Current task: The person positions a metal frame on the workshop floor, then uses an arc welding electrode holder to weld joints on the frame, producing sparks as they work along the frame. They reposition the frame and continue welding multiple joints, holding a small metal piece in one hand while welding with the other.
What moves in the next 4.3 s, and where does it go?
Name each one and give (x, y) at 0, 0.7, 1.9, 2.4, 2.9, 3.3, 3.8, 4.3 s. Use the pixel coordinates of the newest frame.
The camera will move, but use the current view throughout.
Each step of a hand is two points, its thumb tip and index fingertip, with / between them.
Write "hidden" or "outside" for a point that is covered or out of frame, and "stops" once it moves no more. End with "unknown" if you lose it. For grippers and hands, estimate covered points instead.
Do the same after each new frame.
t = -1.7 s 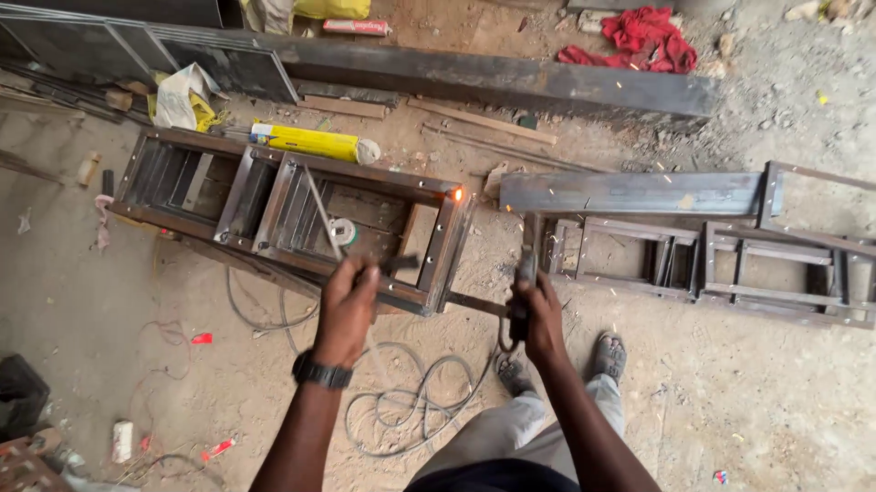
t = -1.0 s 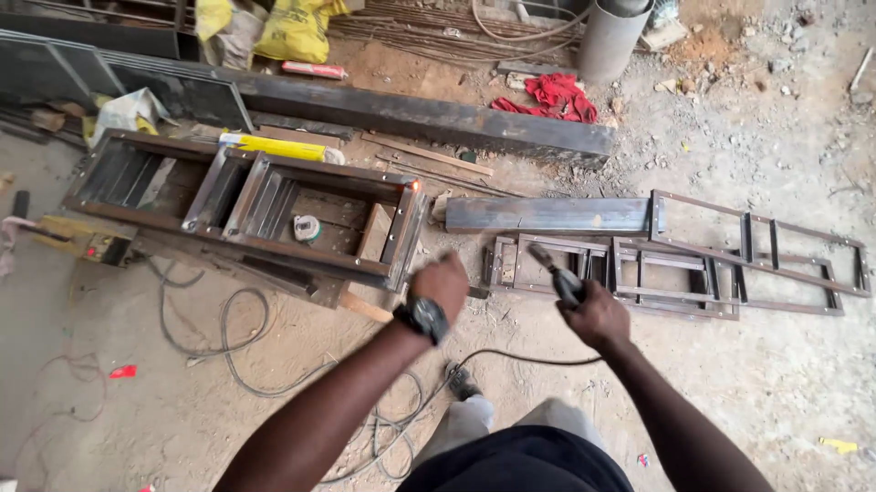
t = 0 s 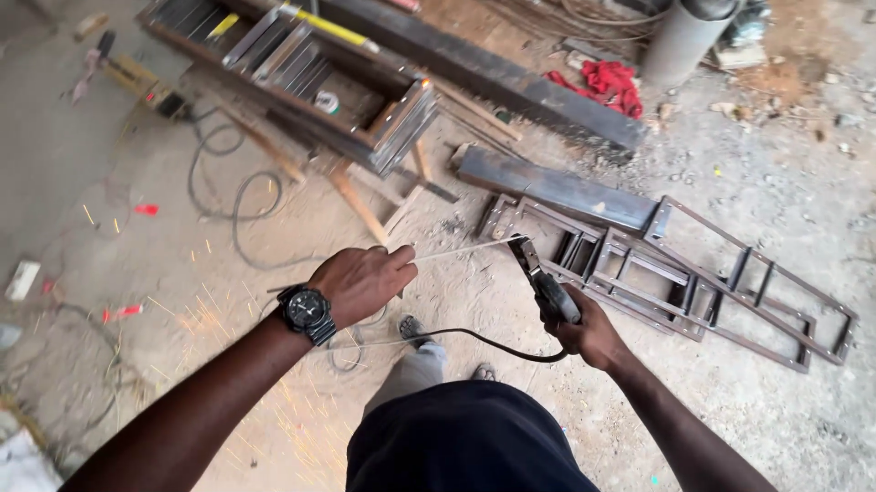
black welding electrode holder: (545, 286) (524, 290) (572, 250) (542, 183) (520, 176) (489, 192) (484, 201) (484, 203)
thin welding electrode rod: (463, 250) (435, 266) hidden (481, 107) (431, 127) (413, 150) (413, 160) (418, 162)
small dark flat tapered piece: hidden hidden hidden hidden hidden (273, 207) (381, 138) (383, 141)
left hand: (387, 279)/(392, 277) (360, 293)/(361, 290) (250, 316)/(245, 303) unknown
right hand: (563, 338)/(545, 291) (536, 335)/(524, 314) (573, 265)/(554, 258) (524, 219)/(539, 187) (504, 230)/(517, 176) (484, 254)/(500, 176) (481, 260)/(494, 181) (481, 262)/(493, 183)

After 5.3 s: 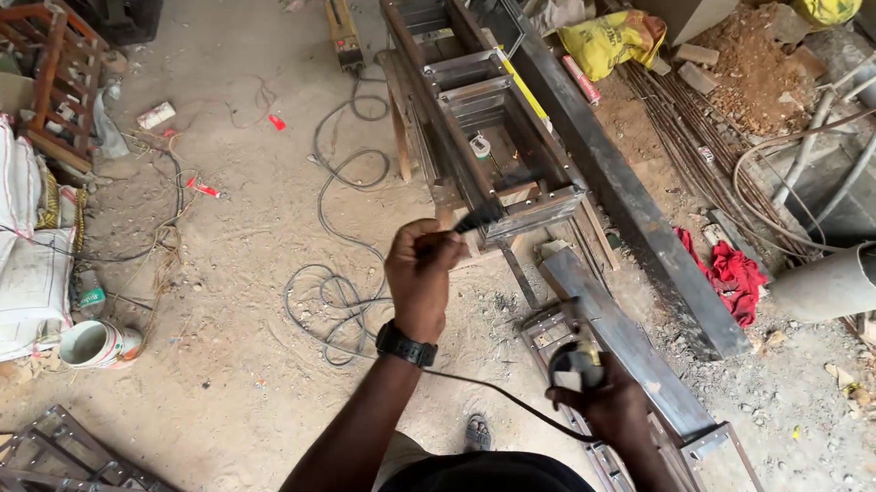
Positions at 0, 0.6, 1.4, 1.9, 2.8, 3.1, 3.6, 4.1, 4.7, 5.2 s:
black welding electrode holder: (584, 353) (543, 353) (545, 355) (551, 356) (560, 352) stops
thin welding electrode rod: (543, 271) (515, 273) (519, 274) (519, 272) (527, 266) stops
small dark flat tapered piece: (480, 216) (533, 248) stops
left hand: (457, 240)/(445, 225) (494, 258)/(478, 229) stops
right hand: (552, 389)/(584, 358) (524, 395)/(549, 365) (525, 394)/(549, 366) (526, 397)/(552, 368) stops

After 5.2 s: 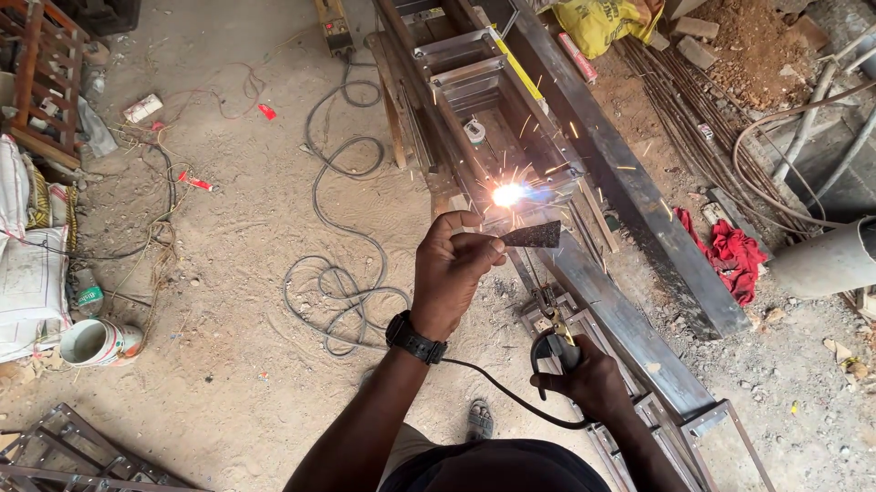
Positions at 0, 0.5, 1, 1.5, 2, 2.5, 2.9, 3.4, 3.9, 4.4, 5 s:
black welding electrode holder: (563, 340) (562, 342) (555, 343) (577, 344) (555, 402) (468, 367) stops
thin welding electrode rod: (530, 253) (530, 255) (523, 257) (552, 256) (533, 260) (513, 264) (513, 269) (507, 277) stops
small dark flat tapered piece: (534, 235) (534, 235) (532, 238) (467, 201) (422, 173) (435, 156) (470, 182) (492, 240) (490, 235) (491, 233) (483, 195)
left hand: (498, 246)/(480, 221) (497, 247)/(481, 221) (498, 248)/(481, 223) (439, 219)/(426, 199) (388, 181)/(386, 167) (400, 162)/(402, 149) (430, 179)/(428, 160) (456, 227)/(462, 198) (453, 222)/(457, 194) (454, 219)/(457, 192) (442, 187)/(438, 166)
right hand: (536, 384)/(561, 350) (535, 385)/(559, 357) (531, 384)/(557, 355) (554, 375)/(586, 351) (559, 414)/(549, 389) (439, 367)/(454, 369) (437, 365)/(449, 367) (435, 364)/(449, 364) (445, 370)/(446, 370) (452, 372)/(450, 369) (444, 366)/(446, 367)

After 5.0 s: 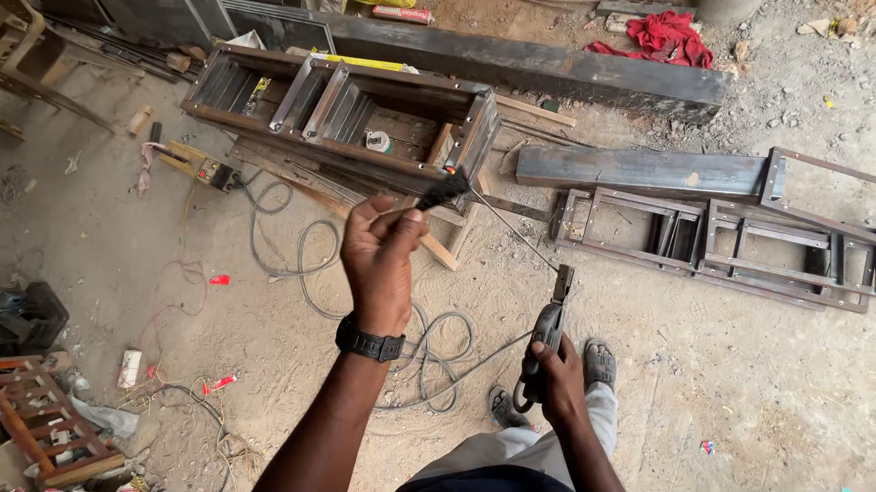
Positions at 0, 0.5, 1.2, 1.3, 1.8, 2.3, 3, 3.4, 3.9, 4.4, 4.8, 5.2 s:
small dark flat tapered piece: (445, 190) (480, 215) (480, 213) (480, 214) (443, 191) (474, 210) (482, 218) (481, 217) (430, 186) (481, 216) stops
left hand: (409, 214)/(389, 201) (444, 230)/(427, 206) (442, 229)/(425, 205) (443, 229)/(426, 204) (418, 219)/(402, 202) (435, 225)/(418, 207) (445, 232)/(429, 213) (444, 232)/(430, 211) (407, 216)/(389, 205) (442, 230)/(425, 209) stops

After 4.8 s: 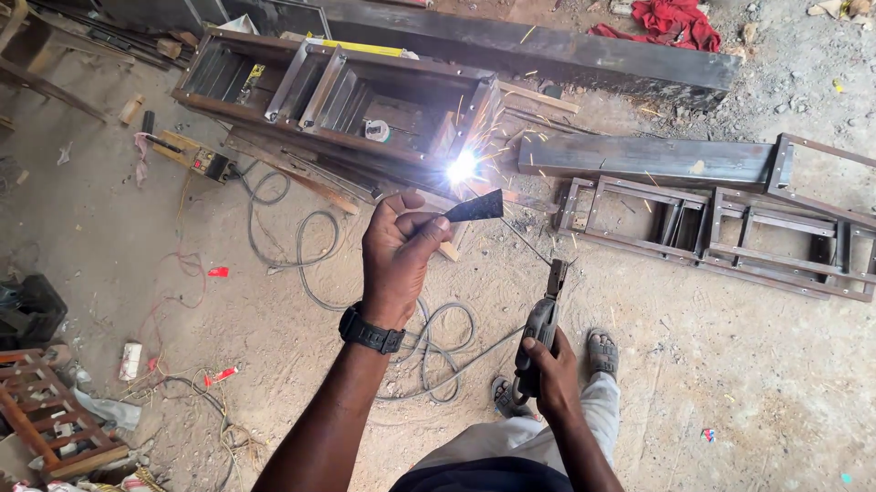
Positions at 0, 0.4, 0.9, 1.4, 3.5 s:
black welding electrode holder: (541, 320) (543, 320) (546, 320) (541, 319) (392, 243)
thin welding electrode rod: (512, 228) (512, 227) (514, 216) (512, 227) (327, 223)
small dark flat tapered piece: (478, 208) (476, 207) (413, 173) (480, 204) hidden
left hand: (439, 223)/(421, 200) (439, 222)/(420, 200) (391, 204)/(370, 193) (441, 221)/(424, 198) unknown
right hand: (528, 340)/(528, 334) (528, 341)/(530, 335) (534, 340)/(536, 338) (528, 339)/(528, 333) (395, 284)/(398, 242)

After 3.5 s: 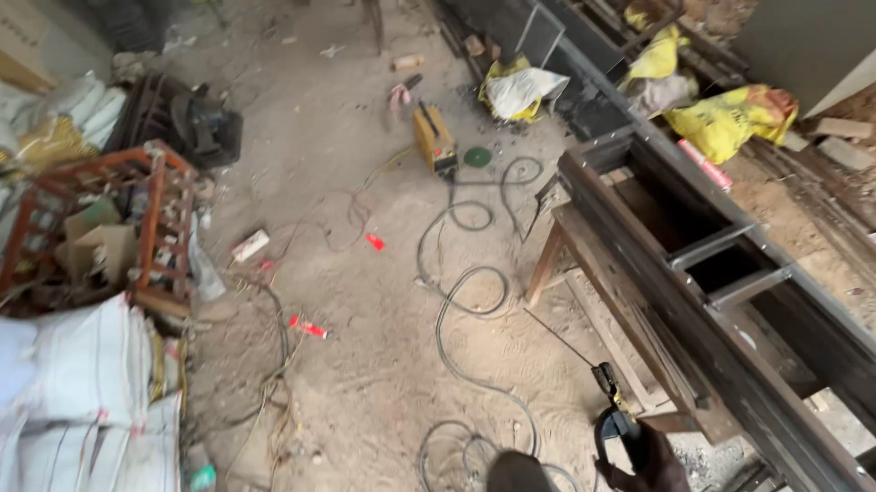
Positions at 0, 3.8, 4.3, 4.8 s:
black welding electrode holder: (623, 421) hidden (585, 70) (588, 64)
thin welding electrode rod: (561, 338) hidden (638, 93) (636, 81)
small dark flat tapered piece: hidden (738, 135) (816, 20) outside

